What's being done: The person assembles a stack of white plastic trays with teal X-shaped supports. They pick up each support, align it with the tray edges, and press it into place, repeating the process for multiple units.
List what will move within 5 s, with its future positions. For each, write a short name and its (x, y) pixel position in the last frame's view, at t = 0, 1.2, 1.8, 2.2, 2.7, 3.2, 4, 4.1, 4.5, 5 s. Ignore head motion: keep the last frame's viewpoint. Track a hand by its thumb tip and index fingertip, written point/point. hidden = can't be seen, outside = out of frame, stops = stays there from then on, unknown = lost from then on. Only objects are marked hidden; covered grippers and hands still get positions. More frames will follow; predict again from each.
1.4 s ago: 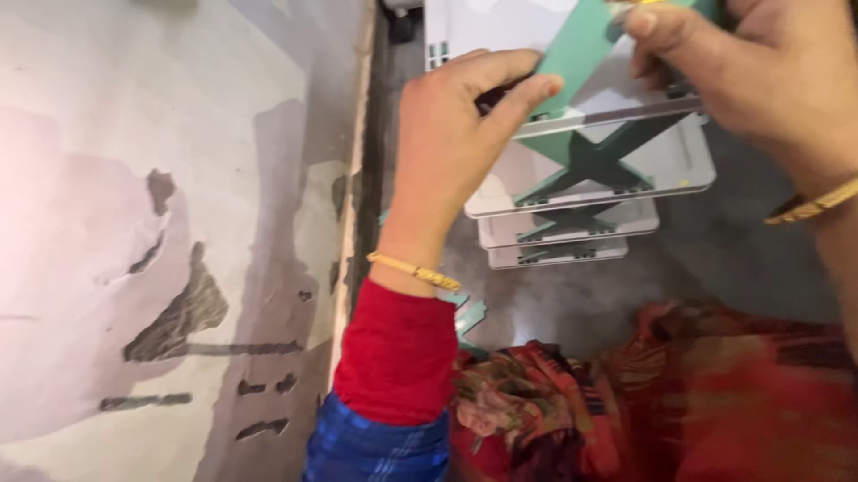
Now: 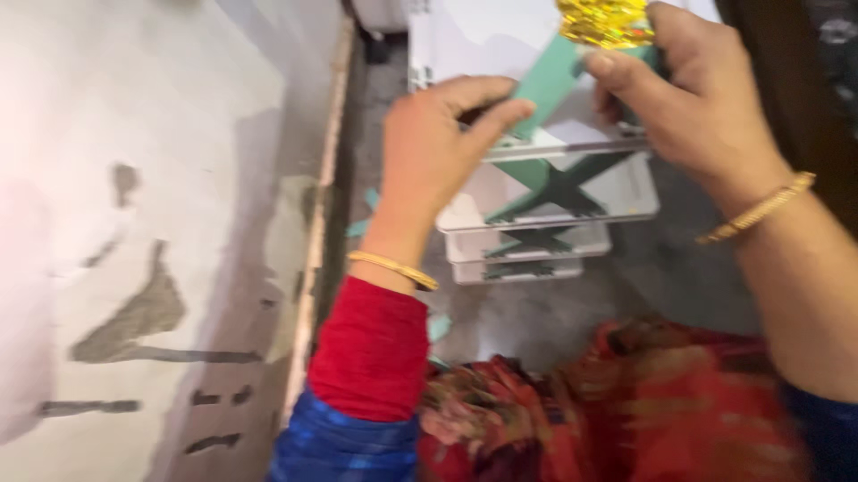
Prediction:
teal X support with gold tape: (603, 23) outside (612, 10) (603, 31) (595, 11) (606, 36) (597, 20) (610, 13) (602, 21) (606, 35)
left hand: (521, 112)/(507, 94) (518, 101)/(506, 85) (512, 100)/(499, 81) (528, 105)/(504, 90) (523, 114)/(504, 102) (529, 103)/(523, 76) (527, 98)/(518, 75) (527, 98)/(515, 75) (527, 97)/(518, 74) (526, 108)/(517, 89)
right hand: (594, 59)/(599, 62) (603, 53)/(608, 58) (580, 52)/(583, 58) (572, 73)/(583, 60) (585, 75)/(597, 75) (569, 56)/(584, 34) (553, 58)/(585, 53) (554, 56)/(585, 45) (559, 60)/(586, 36) (575, 62)/(599, 48)

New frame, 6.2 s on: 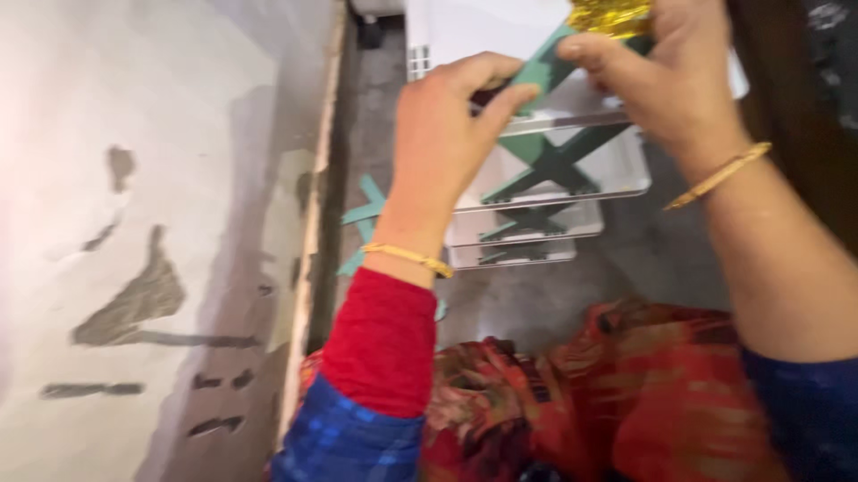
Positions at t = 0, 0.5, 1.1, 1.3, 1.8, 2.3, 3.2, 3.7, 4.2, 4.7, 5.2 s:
teal X support with gold tape: (610, 15) outside outside outside (607, 21) (573, 41) (625, 55) (638, 32) (555, 21) (591, 9) (581, 36)
left hand: (526, 84)/(511, 61) (523, 88)/(511, 63) (533, 94)/(526, 72) (535, 99)/(524, 77) (528, 105)/(514, 87) (520, 114)/(494, 102) (605, 20)/(517, 32) (641, 58)/(611, 43) (609, 75)/(599, 81) (628, 75)/(612, 93) (616, 87)/(597, 105)
right hand: (552, 37)/(571, 40) (570, 43)/(592, 41) (579, 33)/(602, 25) (582, 46)/(608, 33) (571, 56)/(595, 56) (547, 67)/(574, 69) (667, 67)/(661, 60) (651, 48)/(660, 37) (631, 74)/(649, 55) (656, 77)/(671, 57) (642, 83)/(671, 80)

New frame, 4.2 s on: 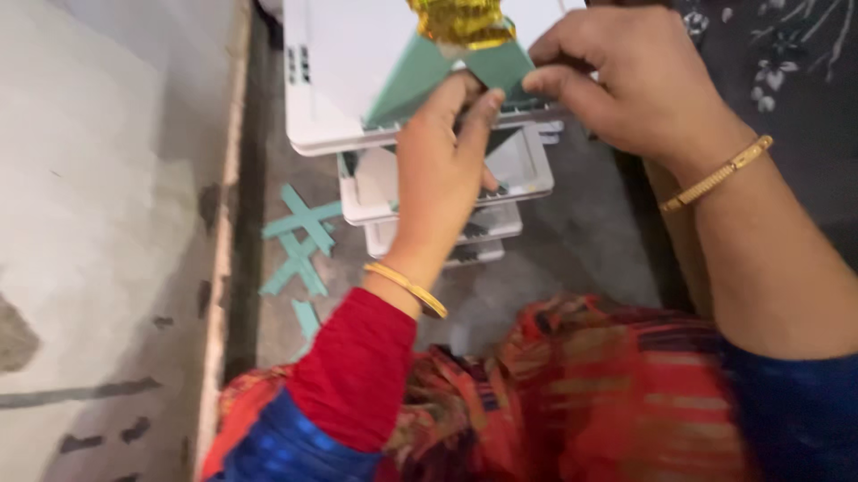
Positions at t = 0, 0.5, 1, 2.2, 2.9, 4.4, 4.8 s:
teal X support with gold tape: (460, 21) outside (537, 34) (609, 14) outside hidden hidden
white tray rack with teal supports: (436, 141) (436, 141) (436, 141) (436, 141) (465, 147) (454, 137) (456, 138)
left hand: (520, 80)/(512, 85) (540, 79)/(528, 98) (531, 92)/(515, 111) (442, 75)/(392, 59) (429, 43)/(422, 53) (393, 82)/(425, 136) (297, 59)/(290, 66)
right hand: (546, 76)/(562, 55) (573, 78)/(587, 56) (561, 84)/(590, 79) (552, 84)/(556, 48) (536, 53)/(540, 47) (588, 108)/(604, 75) (537, 178)/(549, 88)

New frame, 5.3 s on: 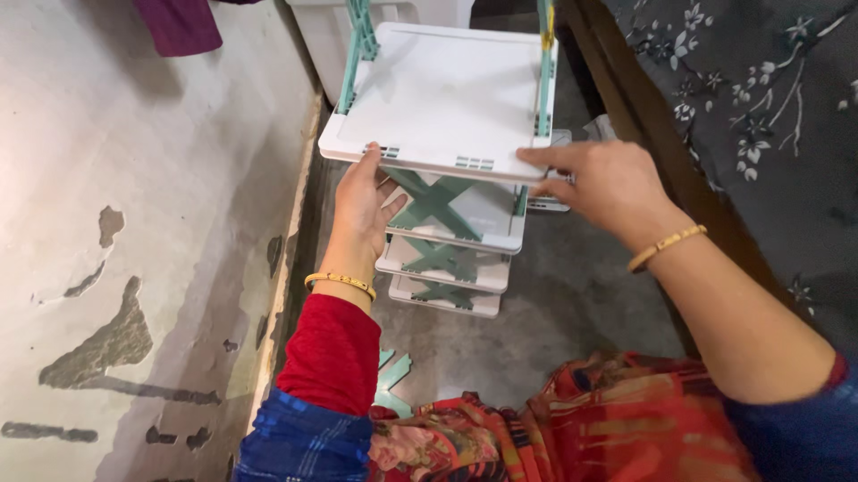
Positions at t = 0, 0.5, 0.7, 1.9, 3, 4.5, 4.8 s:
plain teal X support: hidden (390, 384) (390, 384) (371, 329) (468, 67) (434, 60) (433, 61)
left hand: (373, 147)/(388, 150) (368, 221)/(372, 222) (379, 305)/(375, 303) (384, 349)/(358, 342) (408, 109)/(408, 84) (412, 112)/(416, 83) (412, 113)/(419, 83)
right hand: (532, 195)/(525, 154) (510, 188)/(511, 156) (467, 232)/(463, 209) (429, 270)/(426, 255) (497, 126)/(500, 117) stops

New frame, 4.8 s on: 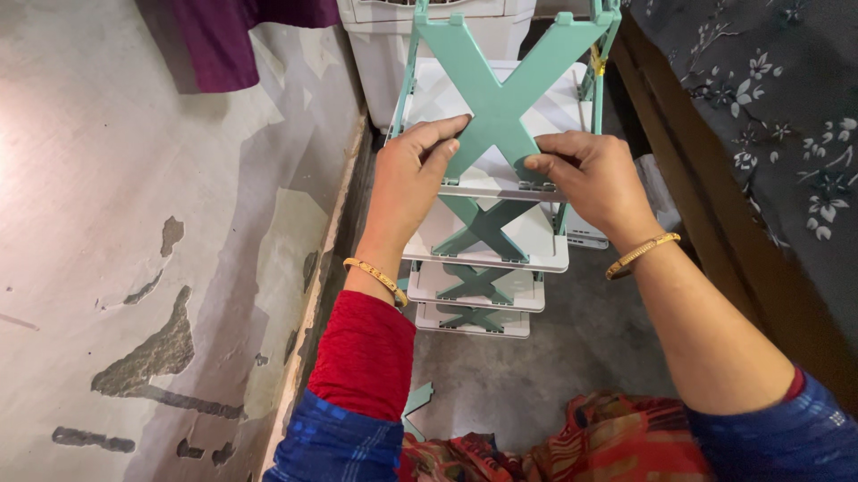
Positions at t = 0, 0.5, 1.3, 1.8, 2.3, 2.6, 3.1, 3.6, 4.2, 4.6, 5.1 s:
plain teal X support: (497, 111) (491, 114) (483, 107) (495, 104) (517, 109) (522, 117) (521, 115) (534, 117) (515, 114) (532, 112) (538, 111)
left hand: (453, 144)/(464, 118) (464, 144)/(464, 120) (523, 129)/(483, 121) (533, 128)/(489, 116) (455, 173)/(445, 165) (457, 185)/(456, 167) (473, 190)/(478, 177) (478, 191)/(479, 187) (486, 193)/(485, 188) (491, 199)/(485, 194) (490, 199)/(483, 192)
right hand: (530, 163)/(534, 149) (529, 171)/(534, 154) (527, 171)/(523, 160) (524, 170)/(529, 157) (533, 166)/(538, 149) (542, 164)/(546, 145) (549, 145)/(553, 126) (501, 191)/(491, 174) (523, 125)/(550, 95) (519, 143)/(538, 119) (512, 143)/(539, 124)

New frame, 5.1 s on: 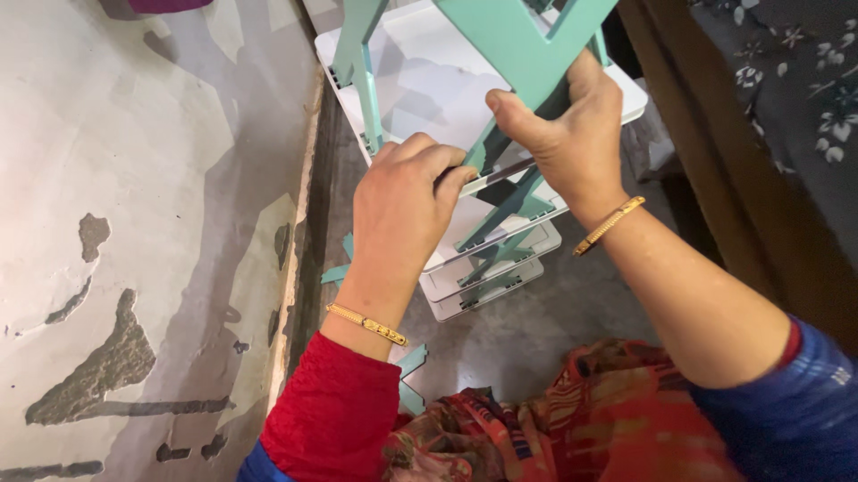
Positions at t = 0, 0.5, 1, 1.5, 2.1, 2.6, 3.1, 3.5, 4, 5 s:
plain teal X support: (535, 74) (553, 62) (531, 54) stops
white tray rack with teal supports: (483, 190) (483, 190) (477, 200) (471, 194) (476, 191) (481, 181) (453, 182) (471, 186) stops
left hand: (471, 173)/(463, 164) (461, 169)/(446, 157) (402, 159)/(385, 147) (357, 129)/(356, 112) (346, 141)/(361, 144) (393, 206)/(406, 214) (505, 257)/(469, 257) (454, 232)/(405, 196) (449, 208)/(435, 179) (477, 224)/(448, 186)
right hand: (494, 99)/(525, 70) (534, 100)/(534, 91) (601, 87)/(588, 82) (627, 73)/(619, 54) (607, 76)/(611, 57) (465, 239)/(473, 231) (481, 249)/(481, 215) (490, 222)/(503, 212) (492, 219)/(512, 213) (505, 228)/(519, 220)

